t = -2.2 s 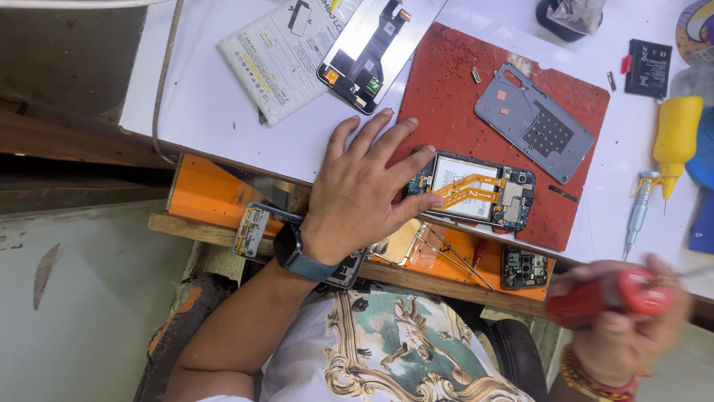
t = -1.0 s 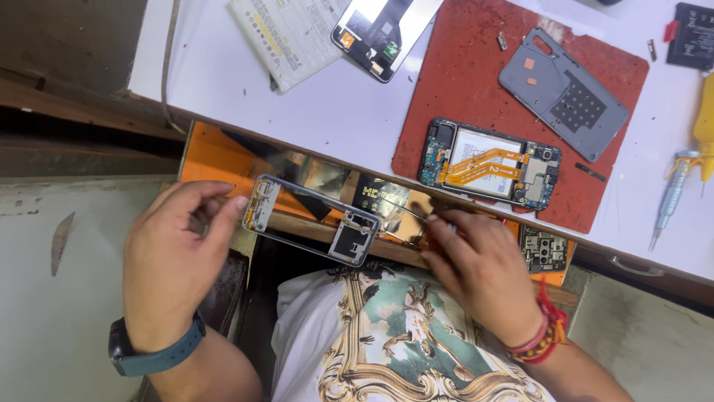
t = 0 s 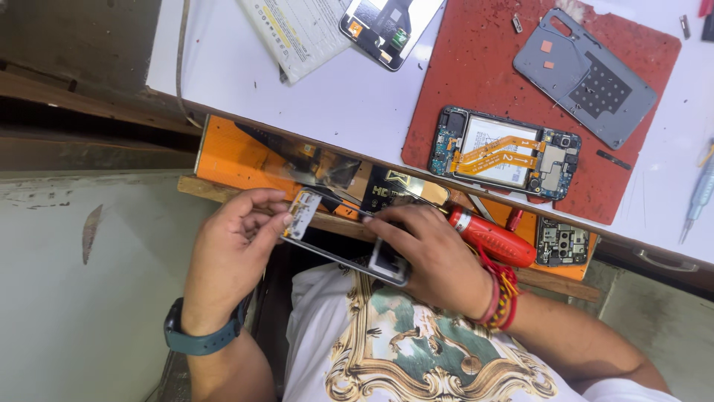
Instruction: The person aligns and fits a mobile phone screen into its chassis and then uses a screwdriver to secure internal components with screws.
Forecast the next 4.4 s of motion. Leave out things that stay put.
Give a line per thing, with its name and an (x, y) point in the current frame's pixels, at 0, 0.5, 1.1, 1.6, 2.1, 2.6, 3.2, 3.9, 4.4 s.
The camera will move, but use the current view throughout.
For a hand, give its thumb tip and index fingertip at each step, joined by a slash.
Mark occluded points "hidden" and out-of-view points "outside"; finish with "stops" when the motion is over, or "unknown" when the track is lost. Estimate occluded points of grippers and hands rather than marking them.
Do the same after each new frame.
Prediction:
grey phone chassis frame: (348, 236) (403, 230) (472, 206) (512, 187) (528, 177) (531, 185) (534, 158) (515, 155) (516, 155)
left hand: (287, 219)/(282, 197) (336, 201)/(331, 182) (408, 187)/(405, 163) (423, 184)/(433, 165) (443, 194)/(443, 165) (444, 200)/(448, 179) (431, 163)/(441, 143) (453, 176)/(458, 143) (456, 184)/(459, 143)
right hand: (381, 278)/(369, 221) (417, 311)/(438, 220) (458, 274)/(515, 209) (525, 242)/(581, 166) (549, 233)/(600, 152) (544, 240)/(610, 174) (565, 207)/(584, 133) (548, 204)/(553, 138) (549, 201)/(561, 133)

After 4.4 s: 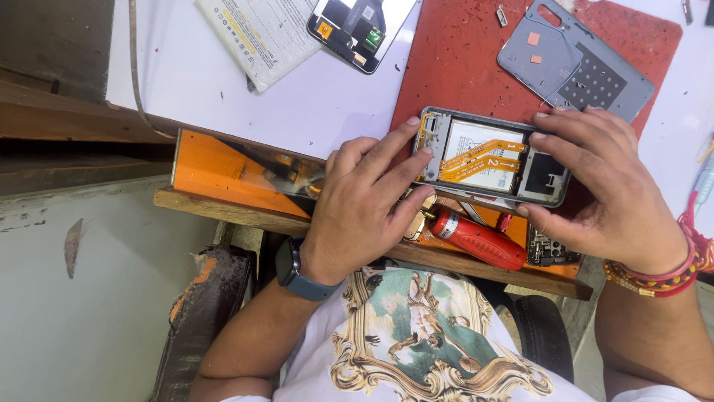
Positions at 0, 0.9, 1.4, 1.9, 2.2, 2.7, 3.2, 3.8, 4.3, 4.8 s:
grey phone chassis frame: (492, 160) (491, 157) (494, 155) (494, 156) (493, 156) (490, 155) (489, 156) (499, 168) (504, 194) (501, 193)
opened phone with orange flex cables: (488, 157) (488, 157) (489, 155) (491, 154) (488, 155) (485, 154) (486, 155) (497, 170) (503, 183) (499, 187)
left hand: (427, 194)/(427, 152) (434, 202)/(439, 143) (430, 195)/(426, 133) (425, 195)/(416, 135) (424, 192)/(417, 148) (432, 196)/(417, 148) (441, 212)/(435, 149) (446, 185)/(432, 158) (427, 185)/(431, 165) (447, 200)/(450, 170)
right hand: (527, 210)/(537, 138) (516, 206)/(528, 138) (523, 207)/(536, 137) (524, 209)/(536, 139) (517, 210)/(528, 141) (496, 206)/(513, 133) (489, 198)/(512, 133) (492, 201)/(529, 122) (516, 200)/(543, 171) (513, 198)/(534, 181)

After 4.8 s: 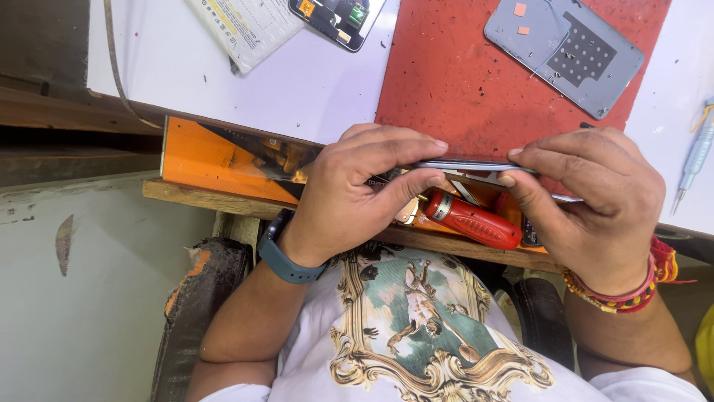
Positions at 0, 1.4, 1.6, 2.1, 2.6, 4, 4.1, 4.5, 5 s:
grey phone chassis frame: (489, 169) (506, 171) (506, 169) (511, 228) (466, 238) (446, 248) (446, 248) (437, 242) (493, 177)
opened phone with orange flex cables: (486, 162) (504, 163) (504, 162) (511, 233) (463, 244) (444, 253) (444, 254) (436, 248) (493, 166)
left hand: (433, 177)/(435, 146) (437, 174)/(437, 157) (436, 175)/(435, 153) (456, 262)/(465, 231) (443, 241)/(452, 223) (416, 237)/(434, 210) (415, 235)/(433, 210) (398, 213)/(413, 189) (444, 190)/(450, 149)
right hand: (503, 175)/(523, 155) (565, 179)/(574, 160) (569, 174)/(577, 157) (548, 194)/(563, 176) (514, 217)/(505, 198) (499, 234)/(491, 223) (500, 236)/(490, 226) (473, 256)/(462, 236) (530, 196)/(533, 166)

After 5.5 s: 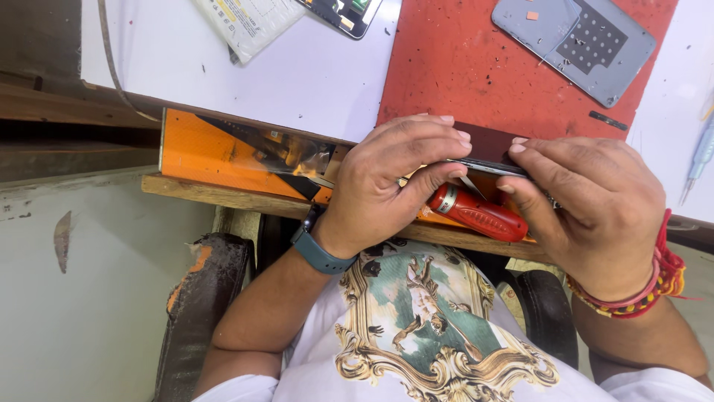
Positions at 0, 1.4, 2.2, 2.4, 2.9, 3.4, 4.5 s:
grey phone chassis frame: (491, 169) (514, 166) (527, 152) (533, 153) (527, 145) stops
opened phone with orange flex cables: (491, 156) (511, 153) (528, 148) (533, 148) (528, 141) stops
left hand: (459, 172)/(464, 148) (495, 171)/(488, 149) (515, 162)/(514, 137) (511, 164)/(516, 128) (501, 159)/(515, 120) (504, 158)/(509, 121) (499, 158)/(507, 110)
right hand: (503, 181)/(521, 151) (525, 168)/(539, 149) (531, 150)/(546, 140) (530, 157)/(562, 138) (537, 151)/(564, 149) (536, 153)/(567, 151) (534, 152)/(562, 159)

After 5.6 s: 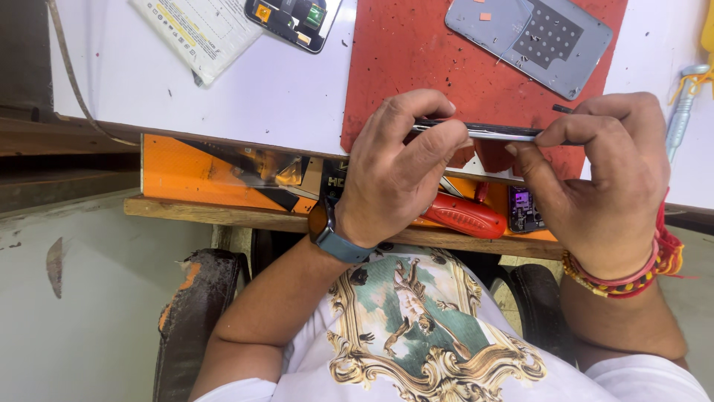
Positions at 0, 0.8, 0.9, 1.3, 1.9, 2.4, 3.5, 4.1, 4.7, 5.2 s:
opened phone with orange flex cables: (502, 130) (497, 130) (499, 127) (505, 127) (491, 128) (490, 126) (487, 124) (495, 129) (491, 129) (487, 128)
right hand: (528, 147)/(560, 143) (551, 118)/(569, 116) (575, 130)/(596, 130) (469, 240)/(470, 222) (489, 128)/(489, 113) (494, 139)/(493, 124) (512, 116)/(501, 97) (527, 120)/(527, 101) (510, 125)/(511, 115) (501, 129)/(506, 121)

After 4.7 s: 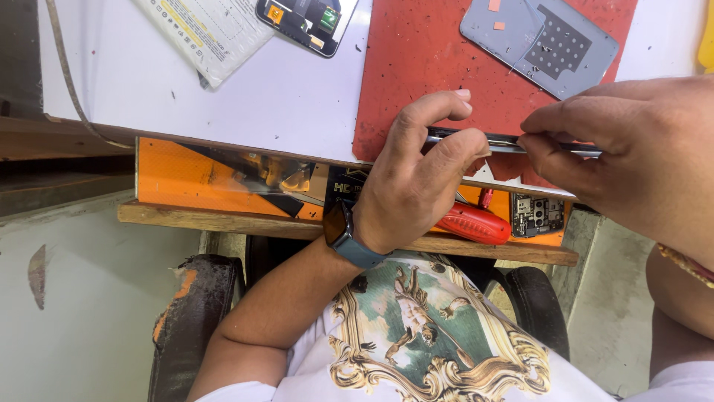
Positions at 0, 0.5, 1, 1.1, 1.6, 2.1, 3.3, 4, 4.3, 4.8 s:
grey phone chassis frame: (511, 146) (506, 144) (503, 145) (502, 146) (504, 146) (499, 147) (500, 136) (461, 157) (462, 156) (470, 236)
opened phone with orange flex cables: (509, 140) (504, 138) (499, 139) (498, 139) (501, 141) (497, 142) (499, 133) (468, 159) (469, 158) (472, 237)
left hand: (469, 157)/(481, 139) (472, 154)/(478, 137) (474, 156)/(480, 138) (473, 157)/(477, 141) (477, 156)/(481, 143) (478, 154)/(476, 131) (490, 145)/(484, 125) (456, 149)/(457, 91) (445, 156)/(446, 100) (457, 204)/(499, 201)
right hand: (528, 136)/(529, 126) (519, 140)/(523, 131) (507, 134)/(509, 131) (505, 134)/(506, 135) (509, 132)/(503, 127) (505, 140)/(505, 138) (516, 147)/(522, 118) (524, 139)/(512, 124) (510, 166)/(527, 129) (526, 208)/(535, 177)

